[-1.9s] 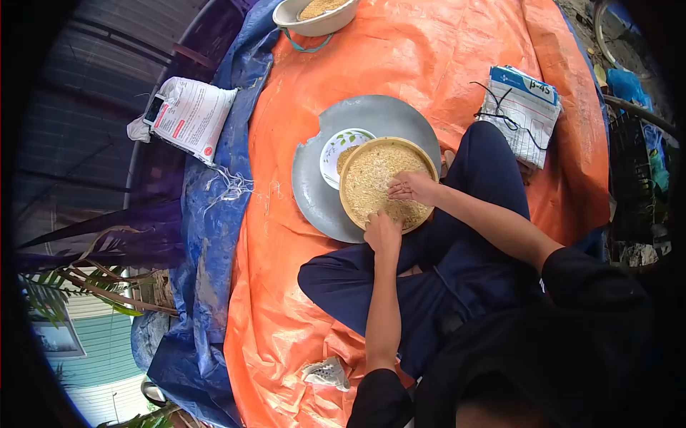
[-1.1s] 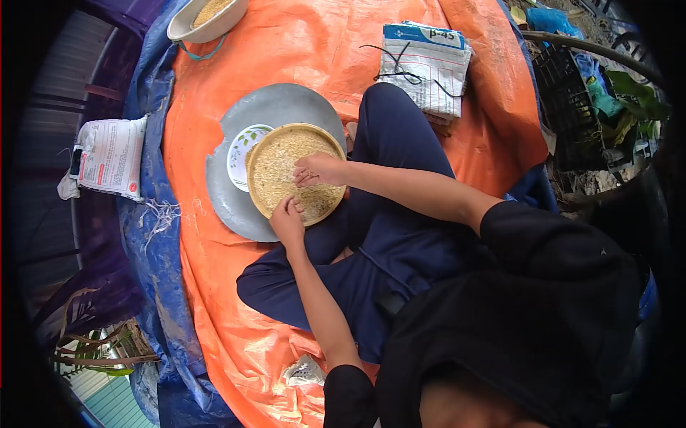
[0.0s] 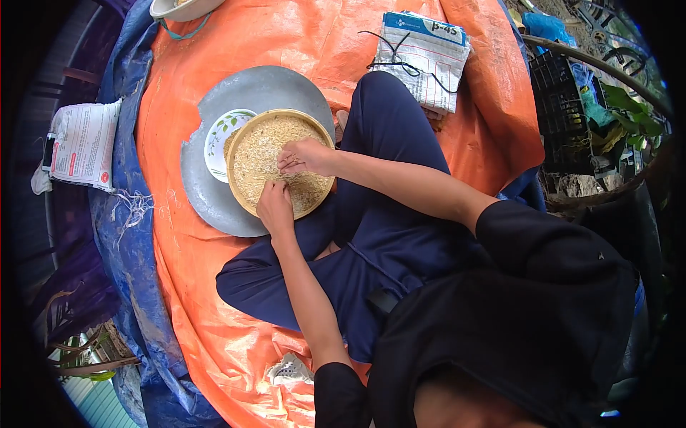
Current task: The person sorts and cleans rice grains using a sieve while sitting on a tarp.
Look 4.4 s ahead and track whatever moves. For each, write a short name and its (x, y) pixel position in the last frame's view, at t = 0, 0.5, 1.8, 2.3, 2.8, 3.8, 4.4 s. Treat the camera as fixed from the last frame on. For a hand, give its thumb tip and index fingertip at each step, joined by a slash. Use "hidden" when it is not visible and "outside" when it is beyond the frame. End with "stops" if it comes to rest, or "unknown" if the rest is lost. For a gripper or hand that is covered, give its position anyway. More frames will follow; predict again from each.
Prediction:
left hand: (285, 188)/(284, 186) (287, 188)/(283, 188) (281, 178)/(268, 176) (304, 189)/(298, 185) (301, 191)/(293, 188) (289, 193)/(284, 190) (294, 188)/(295, 192)

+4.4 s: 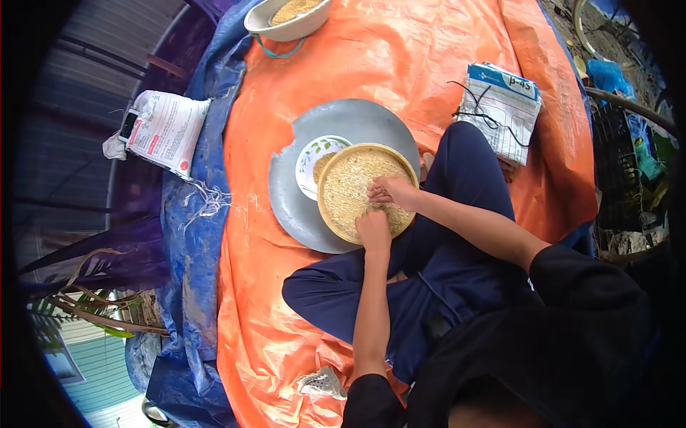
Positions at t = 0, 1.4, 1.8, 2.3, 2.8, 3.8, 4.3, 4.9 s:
small handful of unhusked rice grains: (385, 193) (387, 188) (387, 187) (389, 185) (389, 179) (390, 180) (388, 175) hidden
left hand: (377, 216)/(377, 220) (384, 216)/(378, 212) (383, 208)/(368, 192) (380, 198)/(358, 182) (389, 206)/(387, 200) (384, 200)/(367, 189) (376, 183)/(353, 167) (378, 171)/(358, 157)
right hand: (373, 179)/(369, 189) (376, 178)/(372, 184) (377, 174)/(372, 182) (382, 170)/(372, 178) (382, 168)/(375, 174) (383, 168)/(376, 173) (382, 162)/(376, 169) (395, 139)/(384, 147)

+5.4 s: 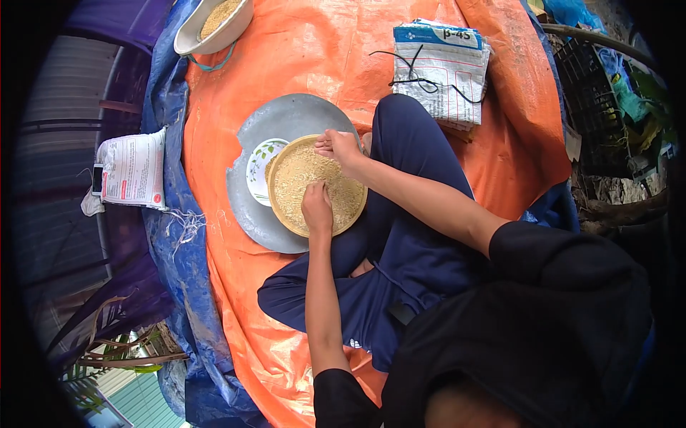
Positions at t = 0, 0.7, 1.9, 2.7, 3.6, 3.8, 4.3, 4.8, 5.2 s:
small handful of unhusked rice grains: hidden (330, 161) (328, 167) (332, 174) (336, 190) (337, 172) (336, 180) (336, 188) (336, 194)
left hand: (325, 188)/(323, 182) (306, 201)/(301, 195) (315, 207)/(314, 206) (316, 207)/(315, 207) (311, 202)/(303, 199) (325, 198)/(316, 191) (326, 201)/(326, 197) (300, 205)/(299, 199) (310, 201)/(304, 187)
right hand: (327, 130)/(318, 140) (321, 146)/(318, 157) (314, 149)/(311, 162) (317, 156)/(314, 171) (323, 177)/(319, 190) (329, 162)/(325, 168) (331, 160)/(328, 165) (323, 179)/(321, 185) (320, 182)/(317, 195)

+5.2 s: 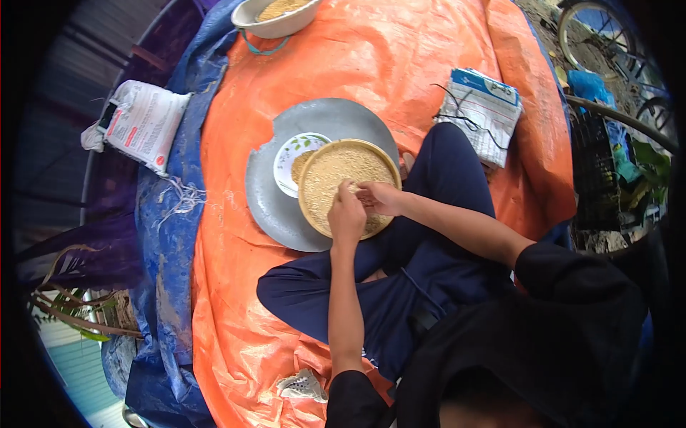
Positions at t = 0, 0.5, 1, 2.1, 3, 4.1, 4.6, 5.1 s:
left hand: (352, 196)/(350, 181) (329, 202)/(326, 196) (341, 199)/(338, 193) (345, 198)/(335, 190) (343, 204)/(340, 204) (350, 194)/(345, 193) (332, 199)/(329, 198) (336, 205)/(332, 199)
right hand: (358, 184)/(351, 196) (360, 178)/(349, 188) (364, 170)/(351, 180) (362, 182)/(357, 187) (365, 179)/(359, 184) (359, 183)/(350, 195) (359, 173)/(349, 189) (359, 177)/(354, 183)

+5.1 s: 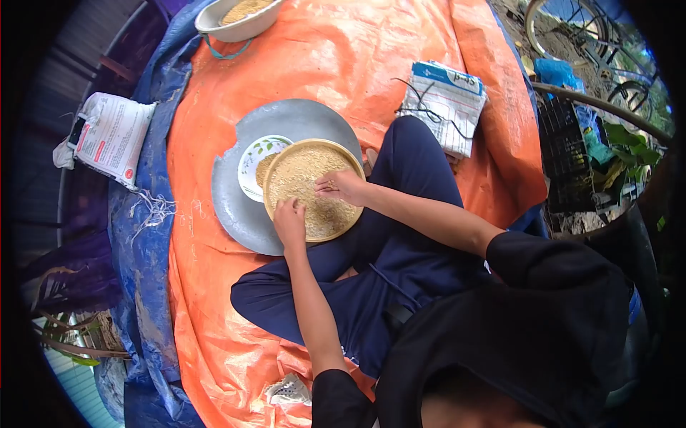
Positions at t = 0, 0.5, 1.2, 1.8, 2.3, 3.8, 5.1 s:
left hand: (301, 206)/(297, 201) (305, 205)/(302, 204) (297, 209)/(297, 206) (305, 213)/(303, 210) (310, 215)/(308, 212) (329, 206)/(318, 193) (323, 201)/(321, 198)
right hand: (322, 177)/(317, 183) (247, 172)/(256, 165) (323, 201)/(311, 172) (319, 198)/(311, 179) (323, 200)/(308, 186) (319, 194)/(315, 190) (318, 193)/(316, 189)

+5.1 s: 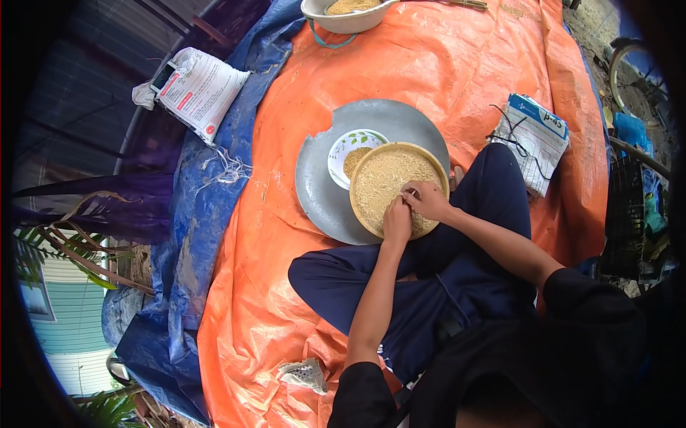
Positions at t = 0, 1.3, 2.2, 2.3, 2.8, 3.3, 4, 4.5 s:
left hand: (407, 204)/(405, 201) (398, 204)/(401, 199) (400, 197)/(395, 189) (409, 195)/(404, 186) (416, 208)/(409, 192) (414, 210)/(415, 209) (406, 204)/(407, 198) (406, 205)/(403, 200)
right hand: (406, 194)/(404, 191) (407, 195)/(405, 191) (406, 187)/(400, 197) (408, 185)/(400, 195) (420, 174)/(411, 178) stops

